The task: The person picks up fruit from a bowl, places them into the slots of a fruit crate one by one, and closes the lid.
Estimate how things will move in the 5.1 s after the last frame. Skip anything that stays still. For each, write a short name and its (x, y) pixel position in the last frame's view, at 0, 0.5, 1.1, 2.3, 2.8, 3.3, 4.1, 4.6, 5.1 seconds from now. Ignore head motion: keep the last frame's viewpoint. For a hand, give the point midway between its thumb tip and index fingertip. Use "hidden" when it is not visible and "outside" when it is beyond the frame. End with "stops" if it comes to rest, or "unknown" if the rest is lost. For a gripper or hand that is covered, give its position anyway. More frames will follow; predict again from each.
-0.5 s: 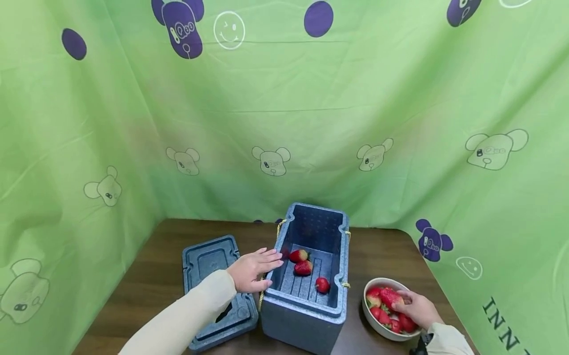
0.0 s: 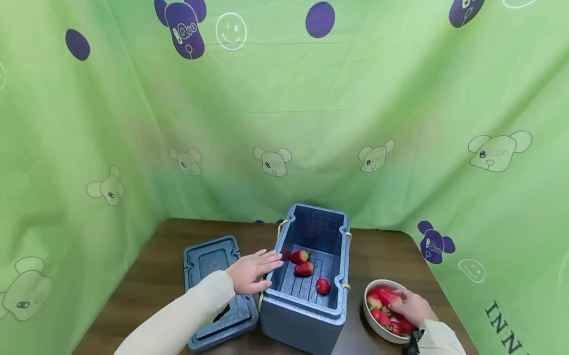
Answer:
large strawberry with pale top: (391, 298) (392, 291) (392, 266) (369, 238) (355, 230) (348, 227) (337, 217) (327, 215) (312, 214)
right hand: (406, 301) (411, 293) (411, 271) (385, 241) (372, 234) (365, 229) (355, 220) (344, 216) (330, 216)

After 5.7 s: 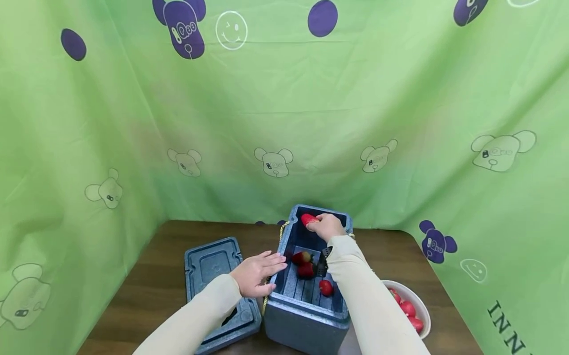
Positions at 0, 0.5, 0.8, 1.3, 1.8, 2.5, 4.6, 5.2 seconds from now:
large strawberry with pale top: (309, 221) (306, 230) (306, 234) (305, 234) (307, 252) stops
small red strawberry: hidden hidden hidden hidden hidden (388, 324) (394, 317) (394, 310)
right hand: (327, 224) (324, 235) (323, 239) (322, 236) (331, 226) (411, 263) (404, 325) (399, 315)

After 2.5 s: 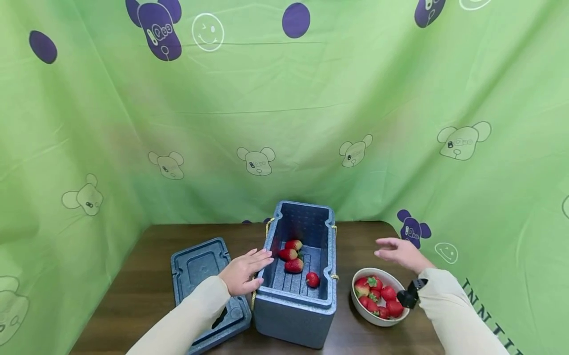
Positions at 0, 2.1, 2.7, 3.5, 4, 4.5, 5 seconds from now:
small red strawberry: (372, 307) (376, 300) (376, 293) (370, 276) (368, 260) (364, 238) (352, 220)
right hand: (390, 248) (386, 307) (382, 298) (382, 279) (380, 261) (377, 239) (366, 218)

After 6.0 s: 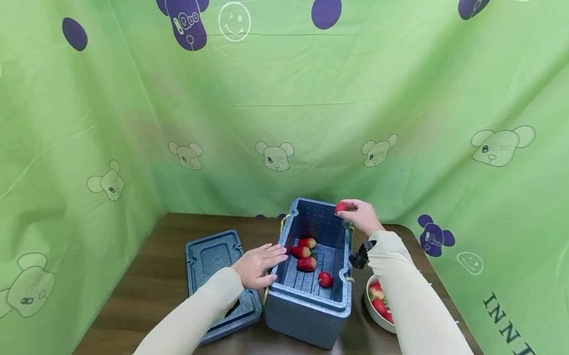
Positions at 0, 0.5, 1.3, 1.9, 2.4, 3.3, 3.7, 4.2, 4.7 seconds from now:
small red strawberry: (342, 208) (326, 200) (313, 209) (307, 220) (306, 220) (297, 247) (293, 260) stops
right hand: (355, 208) (338, 201) (325, 210) (321, 221) (319, 222) (324, 216) (340, 209) (381, 225) (408, 260)

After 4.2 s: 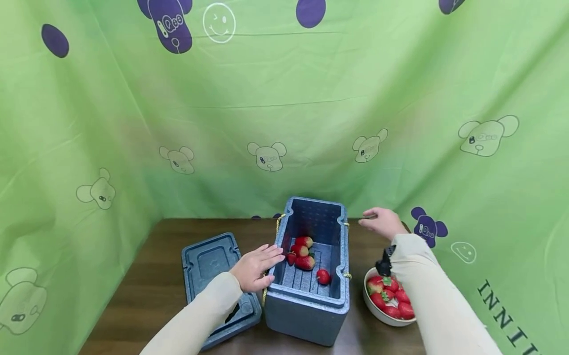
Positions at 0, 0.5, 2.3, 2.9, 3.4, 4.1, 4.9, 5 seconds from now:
oblong red strawberry: (378, 301) (378, 301) hidden (378, 286) (382, 253) (376, 237) (354, 218) (354, 215)
right hand: (375, 219) (403, 252) unknown

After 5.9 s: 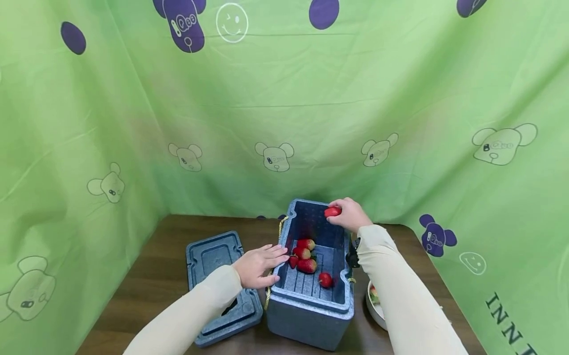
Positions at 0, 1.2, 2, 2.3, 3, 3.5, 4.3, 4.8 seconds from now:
oblong red strawberry: (333, 212) (308, 218) (303, 229) (303, 230) (312, 265) stops
right hand: (345, 213) (322, 219) (318, 230) (318, 231) (319, 225) (324, 215) (374, 221) (407, 244)

